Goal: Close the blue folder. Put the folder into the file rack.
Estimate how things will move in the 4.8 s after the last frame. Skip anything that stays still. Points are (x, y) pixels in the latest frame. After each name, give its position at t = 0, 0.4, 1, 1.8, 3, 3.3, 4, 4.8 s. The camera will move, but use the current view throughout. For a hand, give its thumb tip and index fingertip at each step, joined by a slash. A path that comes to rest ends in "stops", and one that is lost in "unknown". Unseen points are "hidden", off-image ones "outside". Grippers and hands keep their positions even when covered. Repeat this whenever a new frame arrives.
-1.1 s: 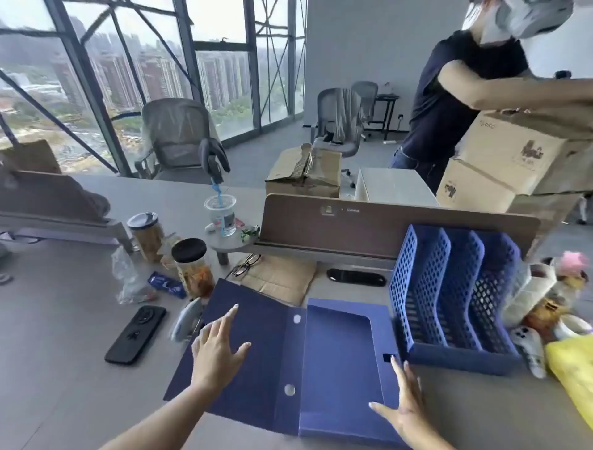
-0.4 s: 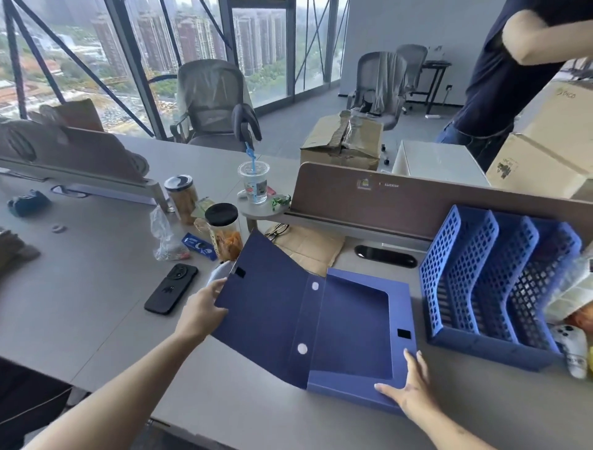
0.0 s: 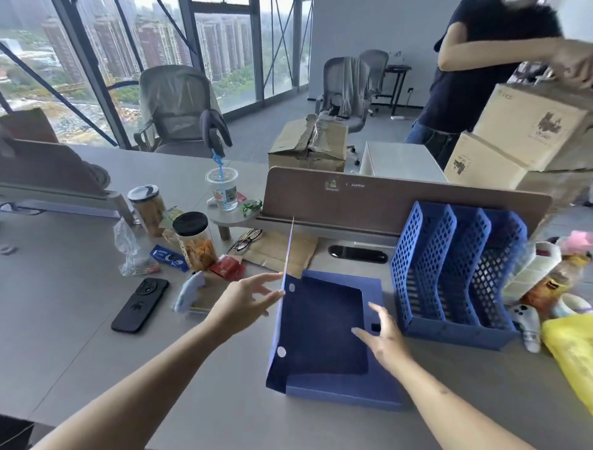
blue box folder: (329, 334) (333, 335) (342, 333) (348, 339) (344, 339) (343, 339) (380, 227) (491, 270)
left hand: (285, 294)/(286, 275) (324, 322)/(295, 275) (333, 331)/(293, 296) (347, 336)/(310, 299) (332, 335)/(304, 307) (332, 334)/(302, 312) (354, 236)/(330, 200) (494, 251)/(477, 191)
right hand: (352, 327)/(366, 304) (354, 306)/(360, 286) (386, 349)/(386, 320) (393, 373)/(397, 345) (384, 361)/(392, 327) (383, 358)/(393, 329) (428, 235)/(451, 213) (511, 287)/(555, 263)

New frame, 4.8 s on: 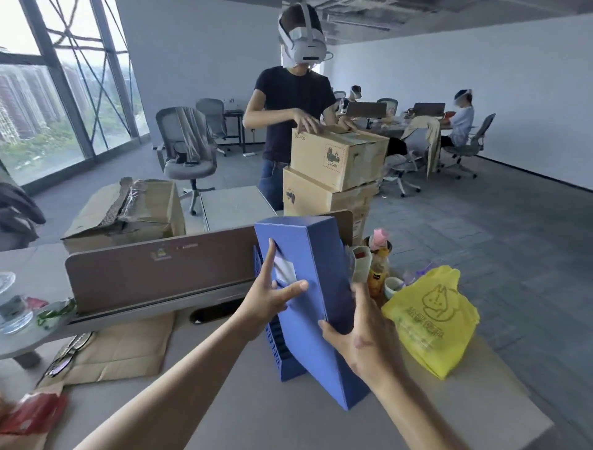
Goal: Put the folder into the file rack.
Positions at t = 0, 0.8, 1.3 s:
blue box folder: (310, 302) (290, 265) (283, 280)
left hand: (304, 286)/(276, 236) (295, 278)/(269, 216) (287, 307)/(265, 244)
right hand: (318, 321)/(340, 286) (288, 304)/(311, 284) (282, 334)/(302, 317)

